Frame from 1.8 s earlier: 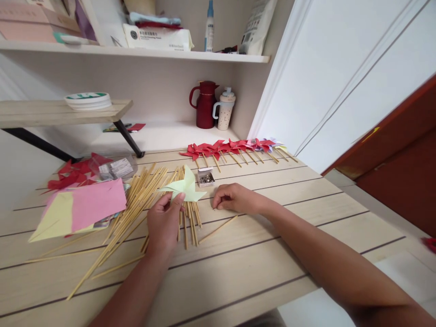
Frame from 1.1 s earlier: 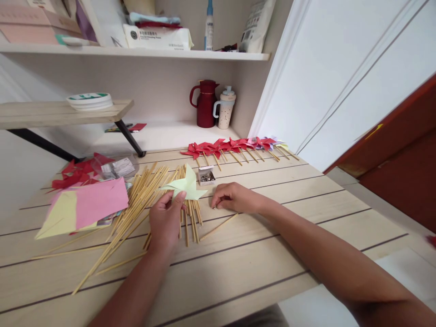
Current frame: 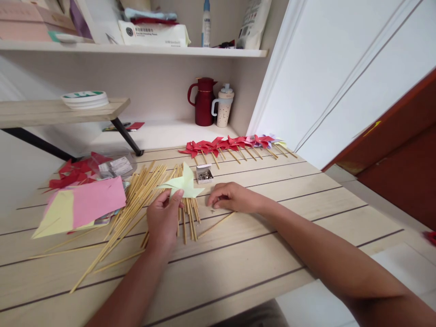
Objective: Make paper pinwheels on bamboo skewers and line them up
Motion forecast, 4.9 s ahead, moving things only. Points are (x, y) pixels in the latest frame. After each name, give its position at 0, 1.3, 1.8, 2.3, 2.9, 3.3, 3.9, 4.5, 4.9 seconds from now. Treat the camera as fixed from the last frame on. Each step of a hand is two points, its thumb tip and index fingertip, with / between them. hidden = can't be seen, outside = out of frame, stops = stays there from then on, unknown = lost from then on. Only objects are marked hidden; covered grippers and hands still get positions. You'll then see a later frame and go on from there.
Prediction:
pale green paper pinwheel: (183, 183) (184, 184) (184, 183) (186, 186) (196, 187) stops
left hand: (182, 191)/(181, 199) (182, 192)/(180, 203) (183, 192)/(181, 200) (184, 192)/(183, 197) (194, 197)/(191, 200) (197, 199)/(194, 201) stops
right hand: (214, 207)/(208, 210) (216, 220)/(213, 217) (215, 216)/(212, 218) (209, 198)/(212, 201) (202, 202)/(204, 204) (205, 199)/(206, 202) stops

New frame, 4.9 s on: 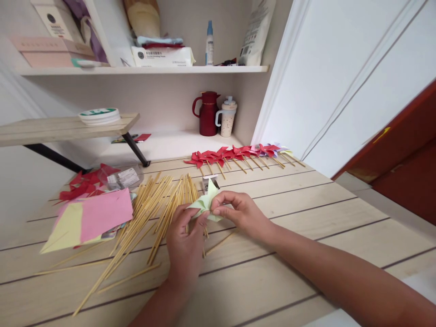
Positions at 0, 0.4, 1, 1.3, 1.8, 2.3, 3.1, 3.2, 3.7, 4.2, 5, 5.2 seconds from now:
left hand: (206, 213)/(205, 216) (206, 213)/(205, 214) (212, 214)/(213, 213) (212, 212)/(212, 214) (212, 211)/(210, 216) (202, 207)/(199, 214) (199, 206)/(197, 213) (204, 207)/(201, 214) (212, 213)/(209, 219) (212, 212)/(206, 205) (210, 212)/(205, 208) (211, 212)/(209, 209)
right hand: (212, 211)/(215, 213) (211, 210)/(215, 209) (212, 205)/(220, 203) (212, 204)/(216, 202) (213, 203)/(210, 202) (219, 195)/(217, 194) (222, 195)/(217, 189) (221, 203)/(214, 190) (214, 211)/(213, 208) (216, 207)/(214, 202) (214, 211)/(216, 210) (213, 212)/(218, 212)

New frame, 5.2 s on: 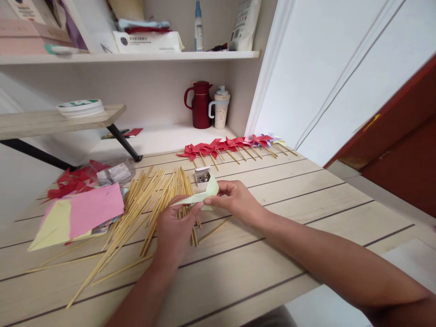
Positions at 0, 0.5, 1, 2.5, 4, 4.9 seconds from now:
pale green paper pinwheel: (203, 195) (179, 187) (170, 190) (175, 189) stops
left hand: (201, 203)/(200, 200) (182, 193)/(177, 195) (176, 194)/(166, 199) (180, 194)/(175, 197) stops
right hand: (203, 202)/(208, 202) (214, 181)/(217, 189) (215, 196)/(213, 198) (218, 202)/(210, 201) (214, 205)/(210, 206) (210, 203)/(205, 201)

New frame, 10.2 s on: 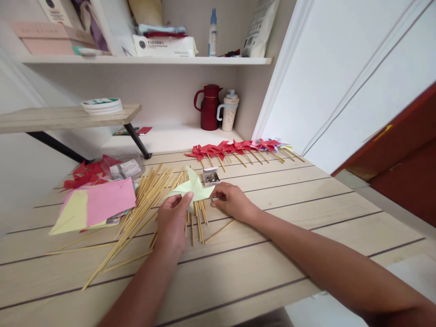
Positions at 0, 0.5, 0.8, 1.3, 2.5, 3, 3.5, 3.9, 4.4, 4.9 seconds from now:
pale green paper pinwheel: (193, 187) (193, 188) (196, 188) (196, 188) (194, 188) (194, 188) (194, 188) (195, 187) (202, 188) (204, 189)
small metal thumbtack: (212, 201) (209, 202) hidden hidden hidden hidden hidden (218, 187) hidden hidden
left hand: (194, 193)/(189, 195) (195, 193)/(190, 194) (197, 194)/(192, 196) (197, 194)/(192, 195) (194, 193)/(189, 193) (194, 193)/(188, 194) (193, 193)/(188, 194) (194, 193)/(189, 194) (200, 196)/(198, 193) (203, 198)/(201, 195)
right hand: (214, 204)/(209, 199) (213, 203)/(209, 200) (212, 203)/(209, 202) (210, 206)/(208, 204) (217, 201)/(214, 203) (214, 205)/(212, 202) (213, 202)/(212, 204) (219, 187)/(219, 188) (211, 201)/(211, 202) (211, 197)/(212, 201)

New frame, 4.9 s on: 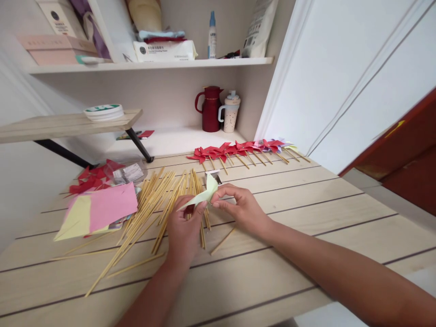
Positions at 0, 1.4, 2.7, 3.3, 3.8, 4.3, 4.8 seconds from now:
pale green paper pinwheel: (205, 193) (206, 194) (206, 199) (208, 208) (208, 214) (211, 211) (213, 217)
left hand: (205, 202)/(202, 199) (205, 203)/(203, 203) (204, 205)/(206, 206) (202, 210)/(209, 207) (204, 211)/(210, 206) (205, 211)/(211, 209) (206, 211)/(212, 210)
right hand: (212, 202)/(214, 205) (213, 203)/(213, 205) (211, 200)/(217, 172) (211, 202)/(215, 201) (212, 201)/(218, 199) (214, 202)/(211, 194) (216, 202)/(217, 202)

